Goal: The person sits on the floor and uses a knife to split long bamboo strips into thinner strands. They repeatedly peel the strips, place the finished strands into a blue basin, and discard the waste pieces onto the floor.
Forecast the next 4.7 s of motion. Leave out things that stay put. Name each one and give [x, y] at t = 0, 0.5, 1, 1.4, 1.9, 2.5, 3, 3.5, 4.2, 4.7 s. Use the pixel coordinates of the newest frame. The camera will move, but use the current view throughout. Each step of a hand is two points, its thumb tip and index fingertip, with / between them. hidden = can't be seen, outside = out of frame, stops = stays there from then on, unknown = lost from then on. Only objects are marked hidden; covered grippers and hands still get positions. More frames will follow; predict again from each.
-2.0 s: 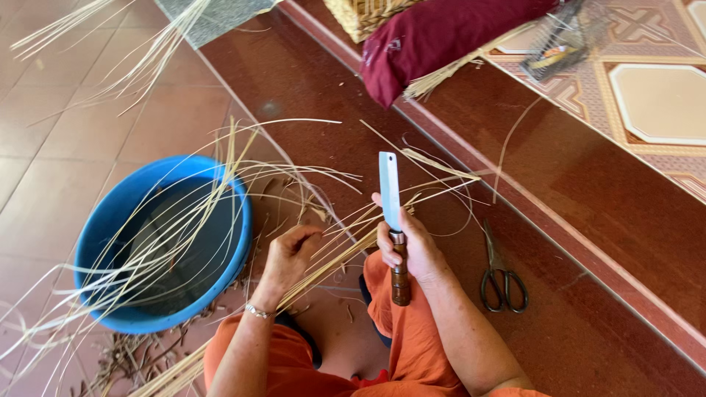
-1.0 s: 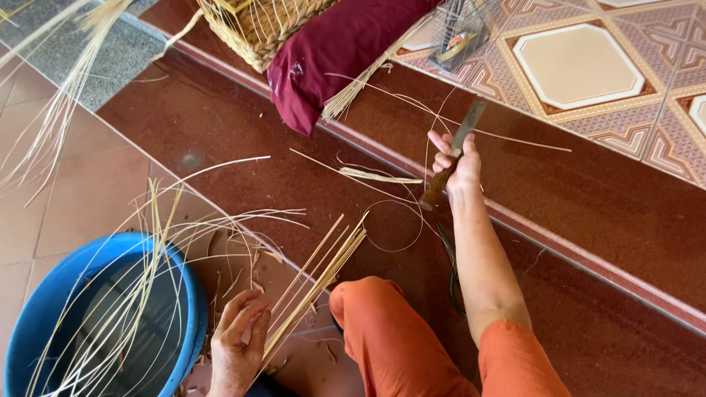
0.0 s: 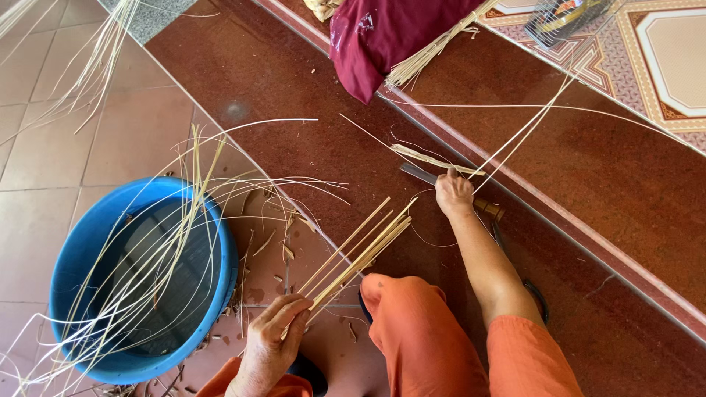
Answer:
knife with wooden handle: [450, 191] [447, 194] [449, 205] [458, 233] [450, 274] [385, 247] [289, 357] [293, 357] [292, 363] [291, 365]
flat bamboo strip: [386, 146] [386, 146] [395, 164] [370, 190] [268, 233] [133, 351] [174, 366] [190, 358] [200, 357] [201, 356]
left hand: [306, 311]/[309, 301] [303, 317]/[307, 308] [299, 321]/[304, 309] [324, 293]/[325, 281] [252, 244]/[265, 235] [145, 371]/[143, 370] [247, 345]/[248, 337] [255, 343]/[255, 337] [257, 346]/[262, 339] [257, 346]/[263, 338]
right hand: [446, 177]/[452, 176] [446, 193]/[446, 187] [439, 200]/[439, 199] [438, 237]/[433, 230] [435, 277]/[429, 268] [385, 259]/[378, 213] [288, 342]/[253, 322] [296, 341]/[261, 331] [296, 347]/[262, 338] [296, 349]/[262, 341]

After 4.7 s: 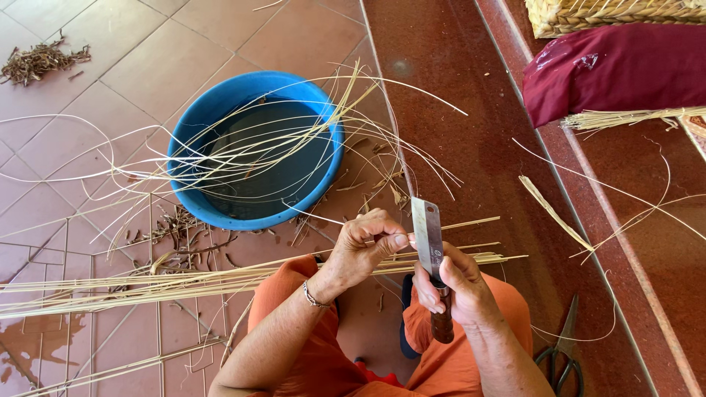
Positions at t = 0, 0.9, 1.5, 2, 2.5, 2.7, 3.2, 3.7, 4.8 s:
flat bamboo strip: [347, 224] [345, 223] [337, 233] [342, 244] [354, 241] [354, 246] [378, 236] [393, 236] [422, 241]
left hand: [407, 243]/[409, 241] [408, 244]/[407, 235] [404, 242]/[397, 241] [411, 242]/[401, 239] [402, 244]/[393, 244] stops
right hand: [449, 262]/[414, 241] [449, 257]/[425, 251] [454, 252]/[410, 237] [437, 257]/[409, 239] [440, 254]/[404, 232] [436, 256]/[404, 234] [447, 250]/[406, 230] [453, 248]/[413, 230] [452, 250]/[409, 236]

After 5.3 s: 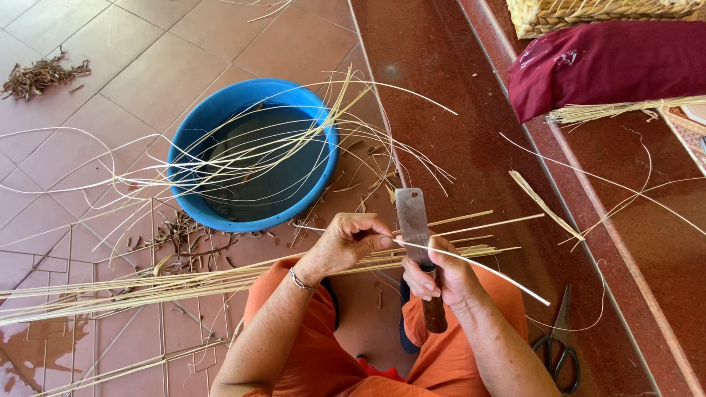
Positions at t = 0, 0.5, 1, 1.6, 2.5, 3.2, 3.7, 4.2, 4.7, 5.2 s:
knife with wooden handle: [422, 260] [421, 260] [427, 254] [490, 229] [425, 253] stops
flat bamboo strip: [419, 246] [425, 241] [433, 237] [394, 201] [420, 224] [427, 226] [431, 237] [437, 229] [442, 234] [447, 243]
left hand: [392, 244]/[391, 242] [392, 243]/[390, 241] [390, 239]/[393, 233] [373, 215]/[375, 210] [391, 228]/[389, 231] [393, 229]/[394, 229] [392, 234]/[393, 230] [389, 235]/[389, 232] [395, 240]/[394, 238] [391, 237]/[388, 234]
right hand: [434, 247]/[400, 244] [433, 247]/[399, 237] [442, 239]/[404, 233] [518, 221]/[480, 186] [435, 226]/[394, 220] [428, 229]/[398, 228] [434, 234]/[397, 229] [439, 234]/[401, 225] [435, 237]/[399, 238] [433, 239]/[398, 231]

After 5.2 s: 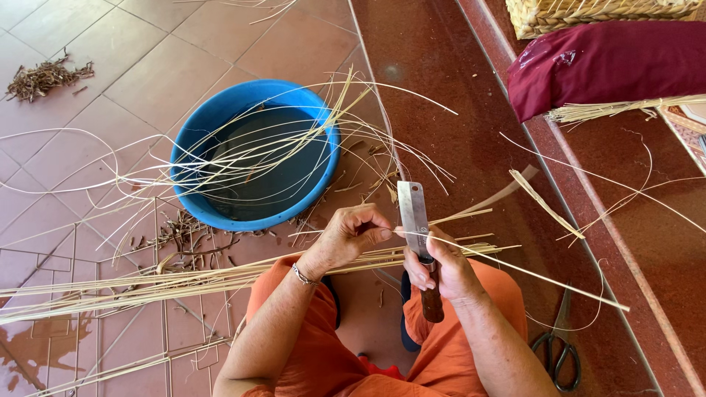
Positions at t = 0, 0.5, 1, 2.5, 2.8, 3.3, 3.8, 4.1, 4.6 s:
knife with wooden handle: [421, 251] [424, 253] [404, 262] [439, 236] [446, 229] [454, 223] [457, 221] [478, 217] [454, 215]
flat bamboo strip: [447, 241] [454, 246] [420, 286] [377, 260] [375, 266] [375, 255] [377, 248] [406, 249] [432, 189]
left hand: [391, 236]/[388, 233] [394, 238]/[393, 236] [373, 245]/[374, 240] [367, 223]/[368, 235] [358, 220]/[363, 231] [352, 221]/[366, 210] [369, 224]/[371, 223] [338, 210]/[339, 217] [363, 209]/[368, 209]
right hand: [434, 237]/[398, 230] [437, 238]/[405, 243] [416, 258]/[392, 254] [456, 209]/[417, 211] [464, 201]/[428, 201] [470, 196]/[438, 194] [473, 192]/[442, 191] [499, 191]/[472, 185] [478, 197]/[437, 180]

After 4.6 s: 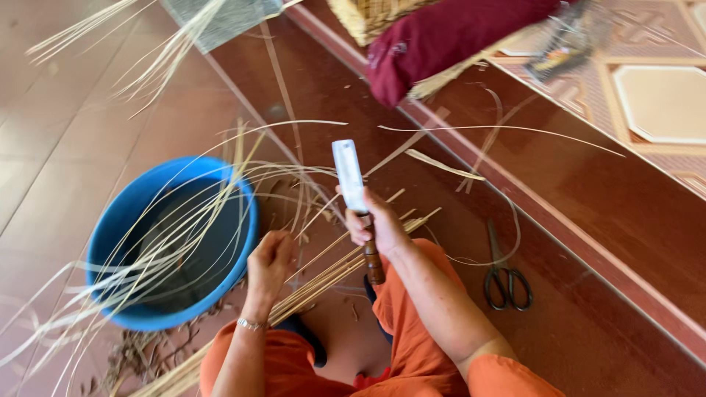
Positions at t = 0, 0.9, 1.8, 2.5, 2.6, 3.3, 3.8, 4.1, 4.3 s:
knife with wooden handle: [360, 213] [386, 201] [338, 239] [388, 203] [392, 206] [523, 193] [490, 201] [492, 199] [476, 203]
flat bamboo strip: [336, 198] [374, 180] [294, 232] [373, 177] [378, 179] [301, 143] [435, 104] [449, 110] [476, 124]
long thin bamboo strand: [507, 127] [507, 127] [507, 127] [507, 127] [507, 127] [507, 127] [507, 127] [529, 126] [499, 100]
short thin bamboo strand: [493, 132] [493, 132] [493, 132] [493, 132] [493, 132] [493, 132] [493, 132] [503, 115] [491, 118]
curled thin bamboo strand: [496, 127] [496, 127] [496, 127] [496, 127] [496, 127] [496, 127] [496, 127] [506, 107] [495, 103]
left hand: [289, 242]/[293, 240] [306, 251]/[309, 245] [256, 225]/[262, 231] [350, 253]/[354, 247] [351, 254]/[355, 250] [316, 202]/[322, 198] [409, 126]/[409, 123] [425, 137]/[422, 141] [447, 159]/[443, 166]
right hand: [369, 190]/[336, 189] [377, 189]/[367, 196] [318, 240]/[315, 238] [376, 191]/[363, 194] [379, 190]/[366, 192] [505, 177]/[500, 180] [476, 187]/[482, 185] [475, 185]/[477, 182] [460, 192]/[460, 187]

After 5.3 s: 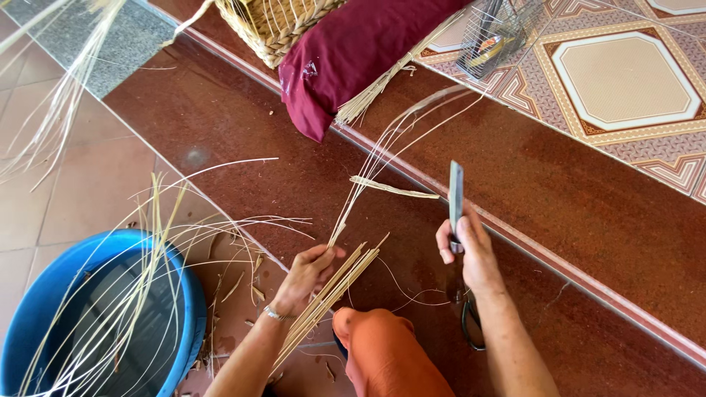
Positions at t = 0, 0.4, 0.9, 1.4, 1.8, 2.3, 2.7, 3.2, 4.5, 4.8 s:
knife with wooden handle: [456, 234] [423, 249] [354, 255] [405, 215] [405, 241] [362, 262] [356, 253] [365, 254] [355, 263] [359, 273]
flat bamboo strip: [370, 165] [325, 204] [320, 248] [308, 244] [297, 239] [307, 244] [307, 248] [305, 246] [305, 252] [303, 257]
long thin bamboo strand: [386, 138] [336, 190] [328, 241] [313, 235] [302, 226] [312, 232] [312, 233] [311, 233] [310, 236] [307, 241]
short thin bamboo strand: [399, 152] [359, 190] [357, 229] [333, 233] [322, 228] [330, 235] [333, 236] stops
left hand: [331, 251]/[342, 258] [280, 309]/[293, 314] [266, 341]/[278, 341] [260, 356]/[274, 355] [255, 357]/[272, 359] [258, 360]/[275, 361] [258, 361]/[274, 361] [258, 363]/[275, 367] stops
right hand: [465, 219]/[448, 198] [431, 242]/[404, 208] [352, 268]/[343, 227] [410, 210]/[401, 190] [428, 215]/[390, 196] [376, 226]/[334, 215] [358, 232]/[337, 217] [377, 223]/[341, 211] [365, 225]/[321, 229] [377, 237]/[322, 249]

